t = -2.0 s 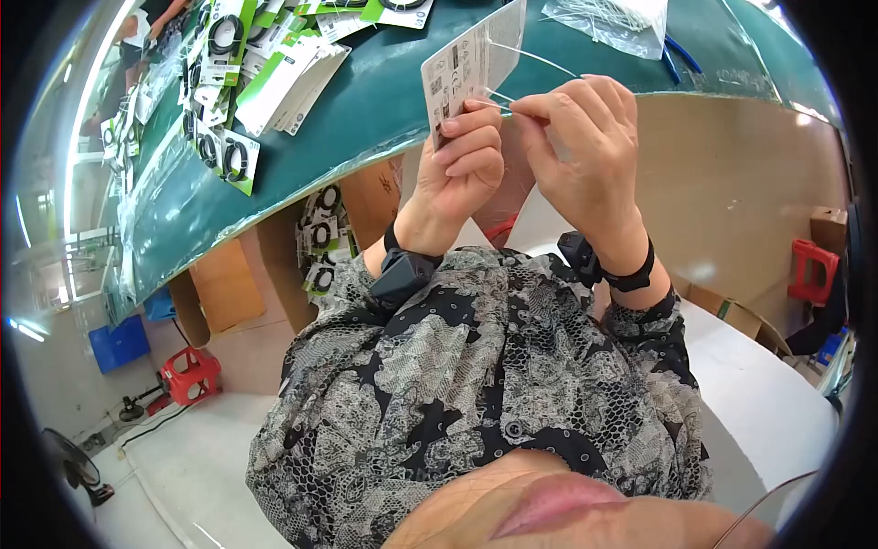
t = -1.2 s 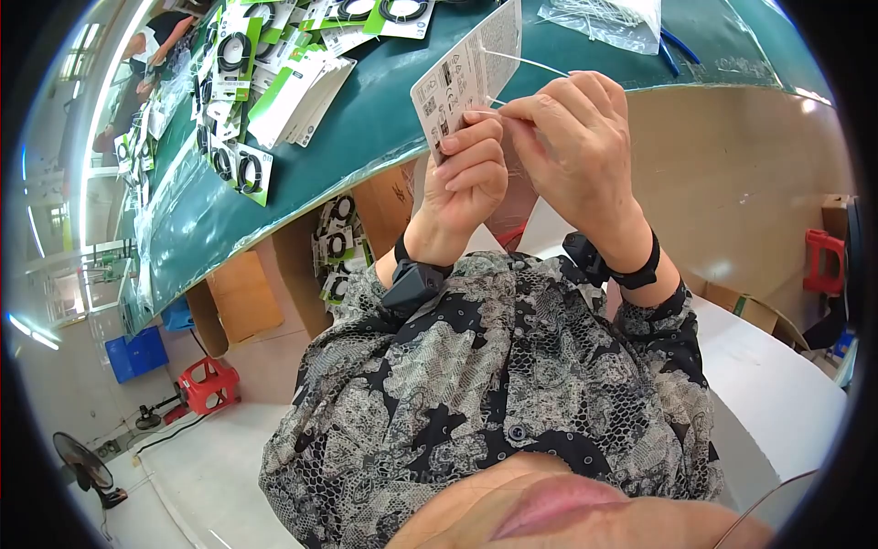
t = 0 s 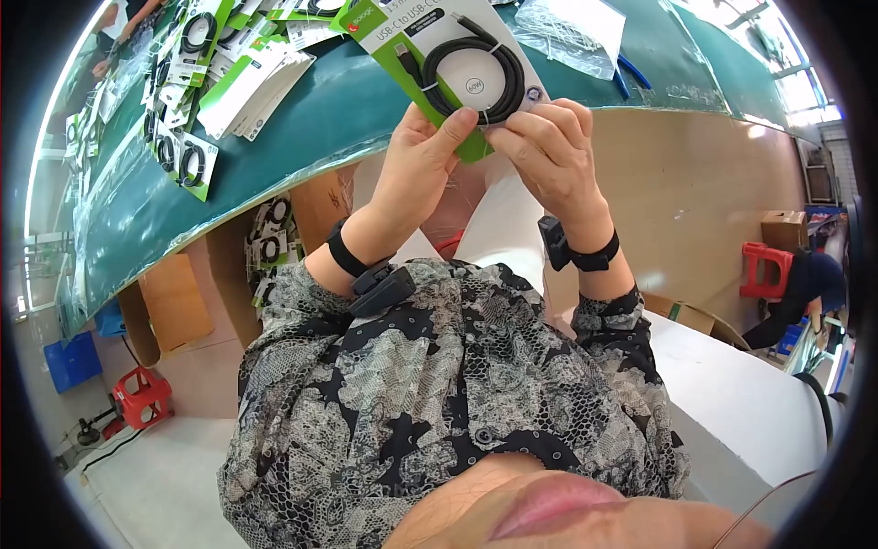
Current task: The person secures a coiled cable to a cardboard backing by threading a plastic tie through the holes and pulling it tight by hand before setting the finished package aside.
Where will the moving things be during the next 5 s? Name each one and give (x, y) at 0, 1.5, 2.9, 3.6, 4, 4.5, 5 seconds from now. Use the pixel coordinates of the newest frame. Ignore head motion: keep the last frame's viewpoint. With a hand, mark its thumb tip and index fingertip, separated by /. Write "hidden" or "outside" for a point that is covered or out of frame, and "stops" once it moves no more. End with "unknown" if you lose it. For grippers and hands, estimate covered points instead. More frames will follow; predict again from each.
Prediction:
cardboard card with tied black cable: (450, 58) (533, 195) (473, 52) (480, 51) (495, 49) (508, 59) (473, 53)
left hand: (462, 106)/(468, 85) (493, 150)/(486, 117) (475, 115)/(456, 95) (478, 119)/(461, 90) (478, 119)/(463, 93) (480, 126)/(464, 108) (473, 122)/(458, 97)
right hand: (512, 142)/(493, 132) (555, 176)/(521, 160) (517, 123)/(512, 111) (506, 117)/(504, 106) (504, 119)/(503, 106) (502, 117)/(500, 104) (503, 116)/(505, 112)

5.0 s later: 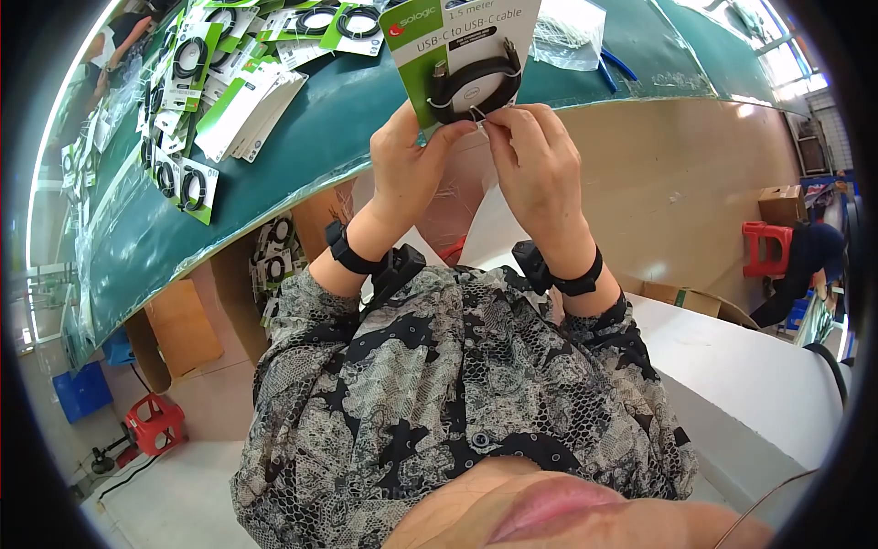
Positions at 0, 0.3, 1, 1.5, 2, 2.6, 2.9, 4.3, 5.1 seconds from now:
cardboard card with tied black cable: (464, 62) (458, 77) (455, 67) (436, 67) (428, 66) (383, 49) (324, 1) stops
coiled black cable: hidden hidden hidden hidden hidden hidden hidden (474, 35) (499, 34)
green and white cardboard backing: hidden hidden hidden hidden hidden hidden hidden (253, 87) (237, 105)
left hand: (469, 129)/(453, 105) (458, 127)/(457, 100) (456, 115)/(460, 93) (435, 92)/(422, 71) (434, 105)/(413, 79) (363, 54)/(357, 48) outside (246, 114)/(222, 92) (213, 130)/(207, 116)
right hand: (497, 120)/(499, 116) (515, 121)/(514, 94) (484, 117)/(491, 96) (477, 63)/(485, 35) (456, 56)/(454, 44) (481, 49)/(481, 49) (490, 63)/(487, 60) (520, 47)/(489, 35) (493, 55)/(505, 41)

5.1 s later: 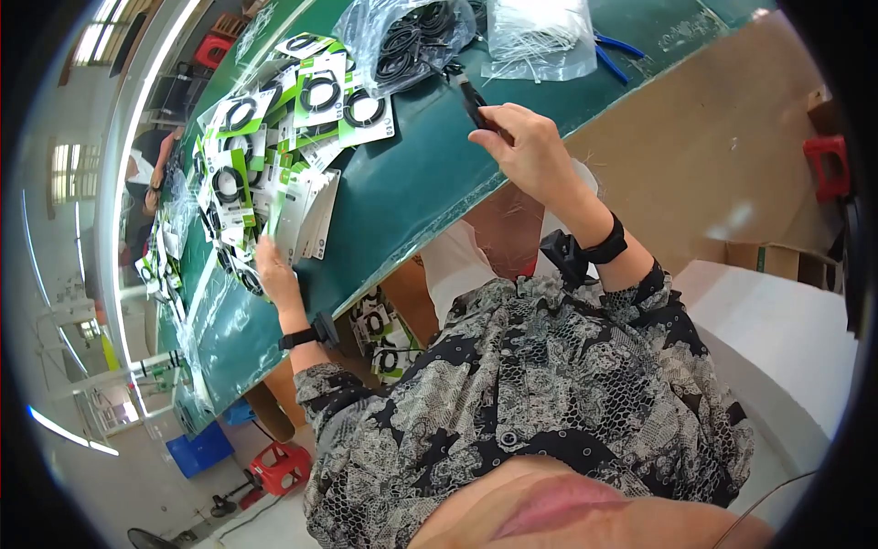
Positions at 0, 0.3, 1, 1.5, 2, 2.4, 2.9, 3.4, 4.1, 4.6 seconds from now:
coiled black cable: (475, 104) (428, 110) (432, 96) (443, 110) (449, 104) (445, 139) (444, 146) (444, 157) (433, 155) (441, 159)
green and white cardboard backing: (288, 217) (324, 186) (421, 137) (439, 113) (455, 128) (457, 170) (446, 165) (439, 173) (441, 159) (451, 157)
left hand: (276, 245)/(266, 233) (306, 220)/(304, 197) (389, 140)/(409, 140) (429, 153)/(441, 131) (481, 177)/(469, 151) (443, 167)/(443, 154) (430, 168)/(423, 159) (422, 172)/(414, 162) (408, 176)/(424, 160) (439, 181)/(444, 173)
right hand: (477, 132)/(483, 109) (468, 129)/(444, 127) (418, 130)/(440, 111) (431, 151)/(455, 139) (429, 119)/(454, 113) (440, 162)/(440, 148) (465, 185)/(447, 170) (478, 182)/(442, 178) (463, 178)/(448, 171) (467, 185)/(456, 178)

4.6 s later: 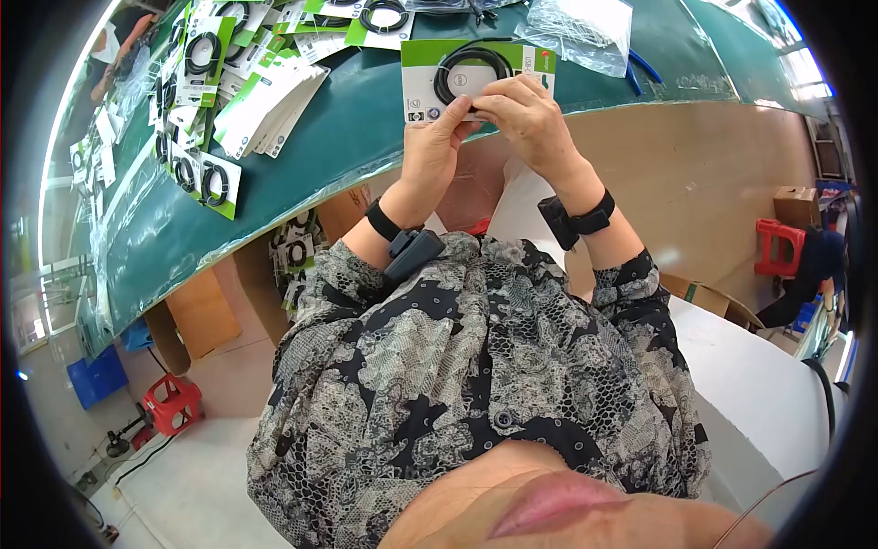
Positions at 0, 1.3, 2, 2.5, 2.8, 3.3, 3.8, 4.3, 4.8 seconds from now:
coiled black cable: (472, 78) (452, 92) (483, 104) (492, 115) (495, 125) (489, 132) (482, 104) (475, 111) (464, 88)
green and white cardboard backing: (477, 82) (465, 94) (487, 109) (500, 122) (496, 124) (496, 130) (477, 104) (468, 99) (448, 81)
left hand: (460, 99)/(465, 95) (457, 103)/(462, 98) (473, 118)/(469, 101) (482, 131)/(480, 110) (483, 137)/(484, 122) (477, 140)/(479, 126) (483, 122)/(477, 104) (463, 100)/(465, 93) (437, 80)/(437, 68)
right hand: (489, 112)/(484, 100) (500, 113)/(504, 62) (517, 103)/(520, 85) (513, 74)/(516, 61) (505, 59)/(511, 55) (511, 55)/(516, 51) (492, 93)/(493, 87) (475, 100)/(482, 93) (492, 91)/(494, 71)

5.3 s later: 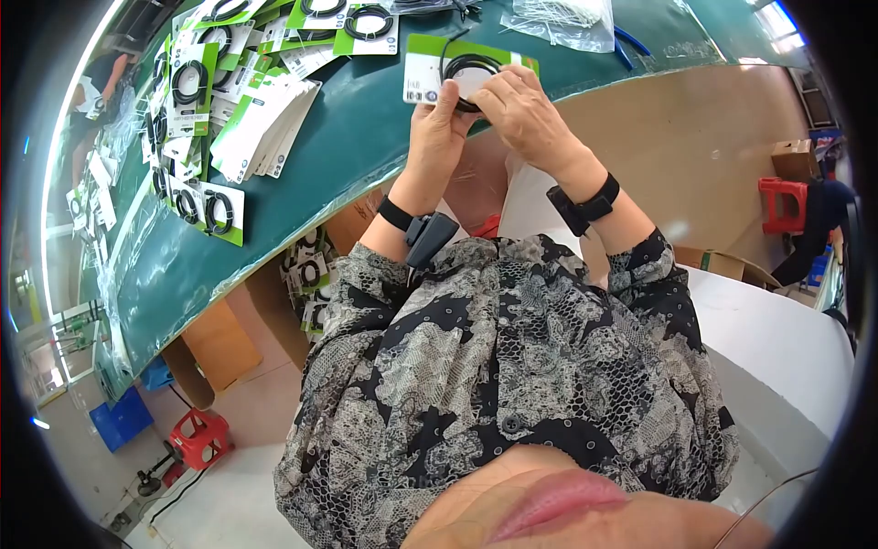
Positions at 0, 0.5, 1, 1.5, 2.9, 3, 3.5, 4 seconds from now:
coiled black cable: (471, 82) (488, 83) (500, 162) (487, 88) (477, 131) (477, 130) (461, 129) (396, 70)
green and white cardboard backing: (468, 74) (485, 82) (485, 82) (485, 82) (489, 127) (491, 125) (510, 110) (424, 60)
white plastic zip tie: hidden hidden hidden hidden hidden hidden (518, 25) (491, 53)
left hand: (438, 81)/(457, 71) (478, 70)/(466, 24) (459, 135)/(492, 122) (450, 131)/(440, 95) (471, 146)/(471, 140) (468, 144)/(467, 140) (451, 145)/(450, 145) (382, 91)/(396, 92)
right hand: (487, 109)/(478, 94) (512, 69)/(489, 52) (553, 144)/(499, 122) (484, 111)/(471, 89) (507, 148)/(485, 142) (504, 151)/(484, 143) (535, 27)/(530, 22) (512, 58)/(504, 53)

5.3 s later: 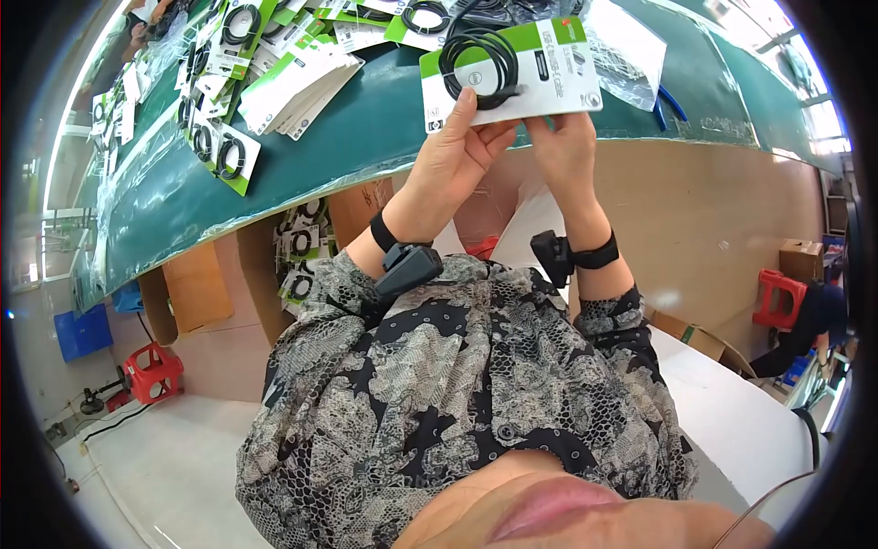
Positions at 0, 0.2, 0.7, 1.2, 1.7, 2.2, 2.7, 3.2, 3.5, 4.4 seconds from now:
coiled black cable: (479, 69) (490, 79) (501, 76) (571, 146) (630, 230) (630, 224) (533, 68) (534, 72) (541, 75) (542, 79)
green and white cardboard backing: (509, 74) (513, 86) (500, 78) (541, 121) (574, 154) (568, 152) (517, 52) (517, 57) (523, 58) (522, 65)
white plastic zip tie: (495, 133) (489, 142) (504, 115) hidden hidden hidden (531, 104) (545, 97) (543, 92) (539, 94)
left hand: (465, 92)/(487, 87) (475, 99)/(493, 91) (489, 101)/(489, 86) (522, 130)/(520, 94) (527, 141)/(552, 121) (527, 137)/(549, 113) (513, 85)/(502, 72) (515, 84)/(504, 68) (520, 84)/(509, 69) (523, 93)/(510, 81)
right hand: (524, 109)/(523, 91) (530, 115)/(533, 96) (528, 133)/(514, 119) (534, 143)/(539, 124) (508, 167)/(509, 121) (520, 176)/(527, 127) (548, 103)/(558, 88) (560, 105)/(562, 94) stops

